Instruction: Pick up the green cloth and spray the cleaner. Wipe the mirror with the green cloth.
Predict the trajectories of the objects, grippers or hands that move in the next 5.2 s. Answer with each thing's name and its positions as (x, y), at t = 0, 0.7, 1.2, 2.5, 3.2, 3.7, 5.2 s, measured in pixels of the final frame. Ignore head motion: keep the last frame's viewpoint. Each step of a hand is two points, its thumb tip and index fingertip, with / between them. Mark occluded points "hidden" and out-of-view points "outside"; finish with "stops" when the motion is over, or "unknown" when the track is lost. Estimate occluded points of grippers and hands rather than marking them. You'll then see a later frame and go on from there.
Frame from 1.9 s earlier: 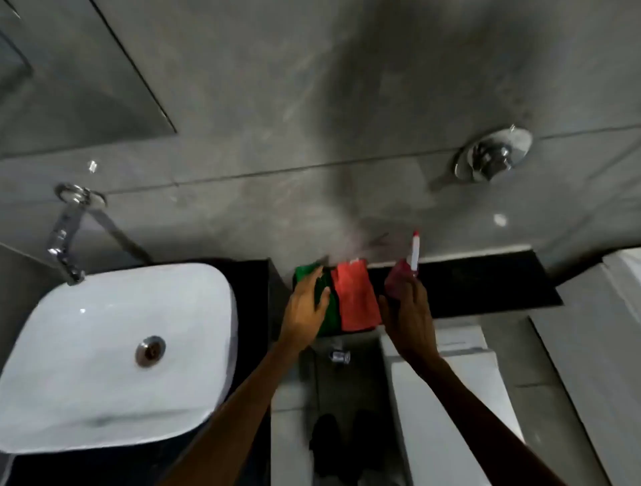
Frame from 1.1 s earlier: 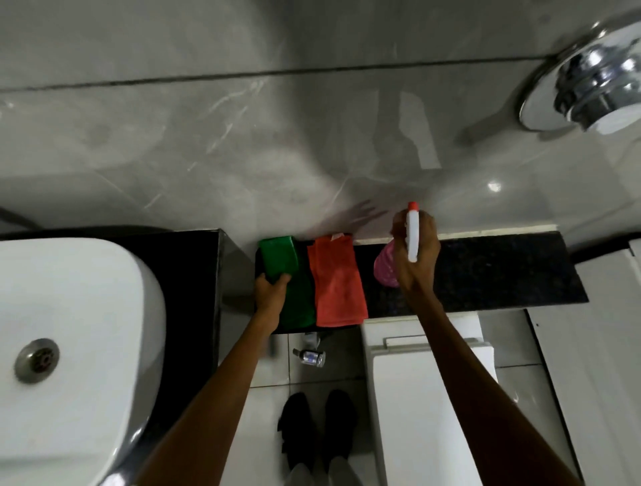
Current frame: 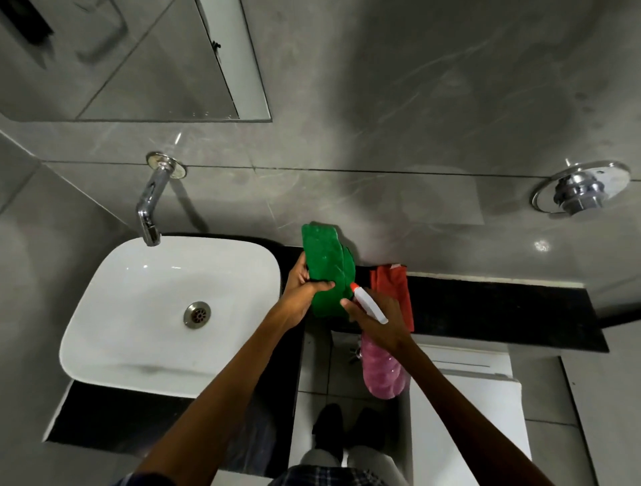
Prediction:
green cloth: (329, 269) (361, 282) (355, 285) outside outside hidden outside
pink spray bottle: (381, 354) (436, 289) stops
left hand: (334, 289)/(325, 252) (359, 300)/(351, 267) (353, 302)/(346, 265) outside outside outside outside
right hand: (343, 302)/(353, 311) (441, 264)/(449, 259) (430, 302)/(431, 308) outside outside unknown

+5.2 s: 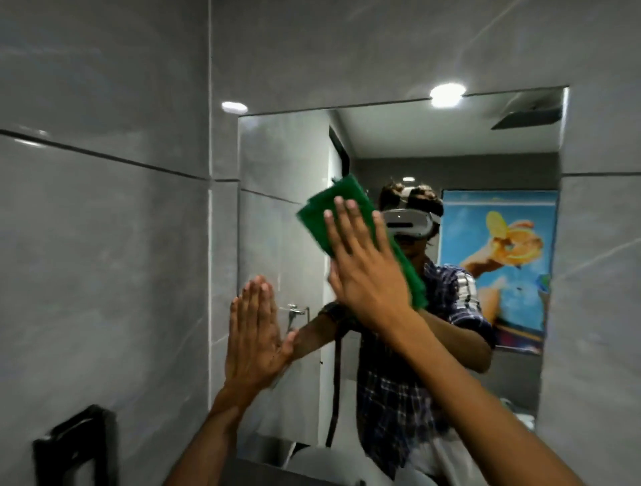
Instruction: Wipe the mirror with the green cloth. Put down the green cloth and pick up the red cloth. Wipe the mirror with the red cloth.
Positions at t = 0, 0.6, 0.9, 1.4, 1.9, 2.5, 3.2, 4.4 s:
green cloth: (359, 238) (393, 253) (277, 252) (303, 478) outside outside outside hidden
red cloth: outside outside outside outside outside outside outside (519, 286)
left hand: (290, 326)/(265, 287) (285, 326)/(265, 285) (246, 304)/(228, 274) outside/(325, 461) outside outside outside (506, 268)/(497, 253)
right hand: (332, 259)/(339, 208) (358, 247)/(399, 221) (238, 265)/(253, 223) outside/(298, 454) outside outside outside (492, 295)/(525, 244)

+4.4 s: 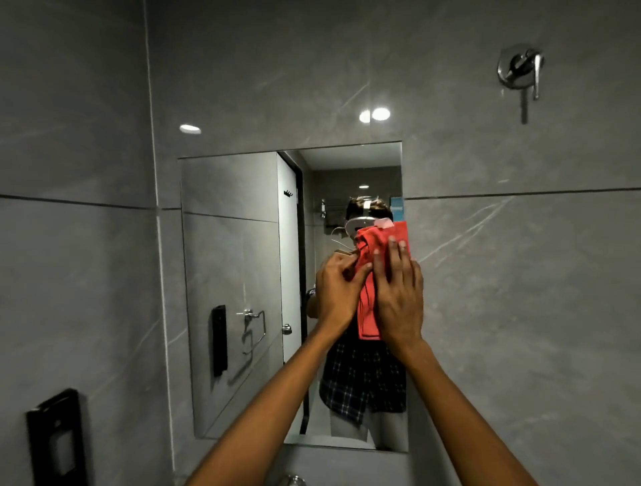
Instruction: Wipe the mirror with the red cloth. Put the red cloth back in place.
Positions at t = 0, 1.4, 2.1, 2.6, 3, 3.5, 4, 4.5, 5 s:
red cloth: (379, 276) (366, 239) (307, 218) (318, 168) (195, 192) (366, 247) (232, 276) (269, 383) outside
left hand: (368, 264)/(365, 254) (216, 298)/(197, 270) (218, 299)/(203, 269) (222, 300)/(207, 269) (219, 296)/(205, 266) (220, 300)/(206, 269) (203, 291)/(200, 265) (266, 395)/(264, 371) outside
right hand: (369, 283)/(382, 246) (356, 242)/(384, 217) (305, 229)/(311, 189) (302, 171)/(331, 145) (178, 205)/(187, 165) (355, 256)/(379, 222) (217, 286)/(225, 253) (270, 392)/(265, 357) outside

